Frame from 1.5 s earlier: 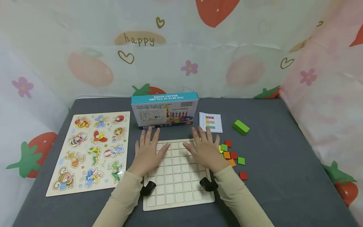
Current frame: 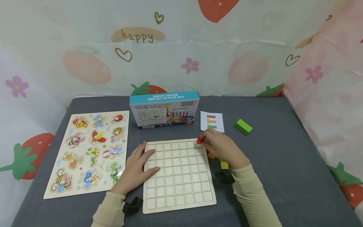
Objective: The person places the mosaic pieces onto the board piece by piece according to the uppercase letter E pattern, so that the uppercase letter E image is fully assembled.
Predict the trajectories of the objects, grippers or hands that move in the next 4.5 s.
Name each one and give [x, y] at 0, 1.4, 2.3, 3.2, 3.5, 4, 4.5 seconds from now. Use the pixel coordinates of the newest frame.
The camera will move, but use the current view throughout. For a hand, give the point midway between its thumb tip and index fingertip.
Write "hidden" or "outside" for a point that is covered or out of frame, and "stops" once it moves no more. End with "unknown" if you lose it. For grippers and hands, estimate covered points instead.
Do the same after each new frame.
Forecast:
red square mosaic tile: [200, 141] [167, 154] stops
green square mosaic tile: [226, 148] [226, 148] hidden [226, 147] [225, 147] [210, 147] [187, 150]
right hand: [198, 142] [166, 152] [194, 140] [223, 148] [222, 148] [207, 147] [186, 150]

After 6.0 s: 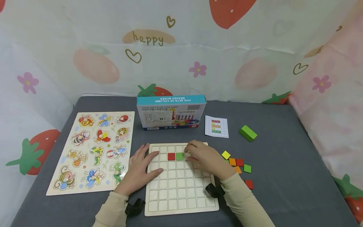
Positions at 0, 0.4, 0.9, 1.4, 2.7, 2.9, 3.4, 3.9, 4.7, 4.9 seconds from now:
yellow square mosaic tile: [226, 154] [226, 154] [226, 154] [226, 153] [189, 156] stops
right hand: [184, 154] [217, 148] [222, 153] [221, 152] [189, 154] [188, 155] [186, 155] [195, 153] [244, 169] [243, 171]

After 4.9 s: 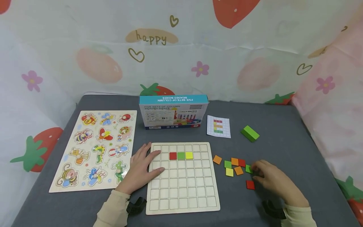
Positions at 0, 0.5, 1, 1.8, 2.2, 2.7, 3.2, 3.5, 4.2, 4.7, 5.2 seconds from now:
green square mosaic tile: [249, 169] [248, 170] [250, 169] [213, 158] [194, 159] [176, 165] [172, 164] stops
right hand: [245, 171] [242, 171] [244, 169] [211, 158] [194, 159] [177, 163] [173, 163] [173, 162] [178, 165] [225, 161] [233, 162]

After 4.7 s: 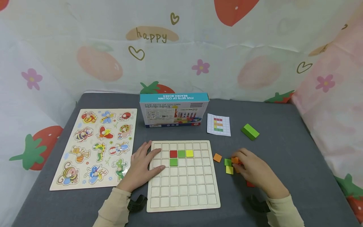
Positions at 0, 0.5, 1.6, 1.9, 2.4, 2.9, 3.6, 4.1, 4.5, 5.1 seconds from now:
red square mosaic tile: [240, 161] [241, 161] [220, 161] [195, 164] [176, 170] stops
right hand: [226, 159] [233, 160] [217, 162] [195, 164] [177, 168] [173, 170] [175, 167] [211, 155] [228, 157] [227, 157]

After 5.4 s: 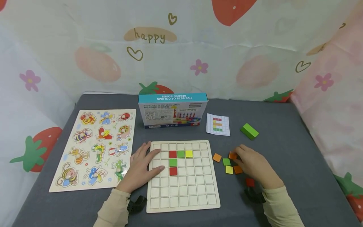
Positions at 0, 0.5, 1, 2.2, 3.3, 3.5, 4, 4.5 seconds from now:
orange square mosaic tile: [233, 156] [216, 157] [201, 162] [181, 171] stops
right hand: [227, 156] [212, 157] [198, 162] [180, 169] [199, 159] [210, 156] [214, 158] [212, 156]

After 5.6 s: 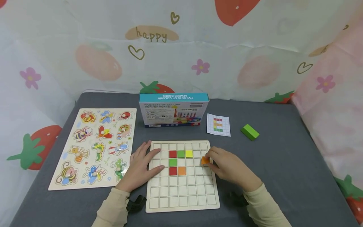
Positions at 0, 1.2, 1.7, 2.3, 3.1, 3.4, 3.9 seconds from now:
orange square mosaic tile: [205, 161] [191, 171] stops
right hand: [203, 160] [188, 168] [188, 168] [197, 164] [224, 161] stops

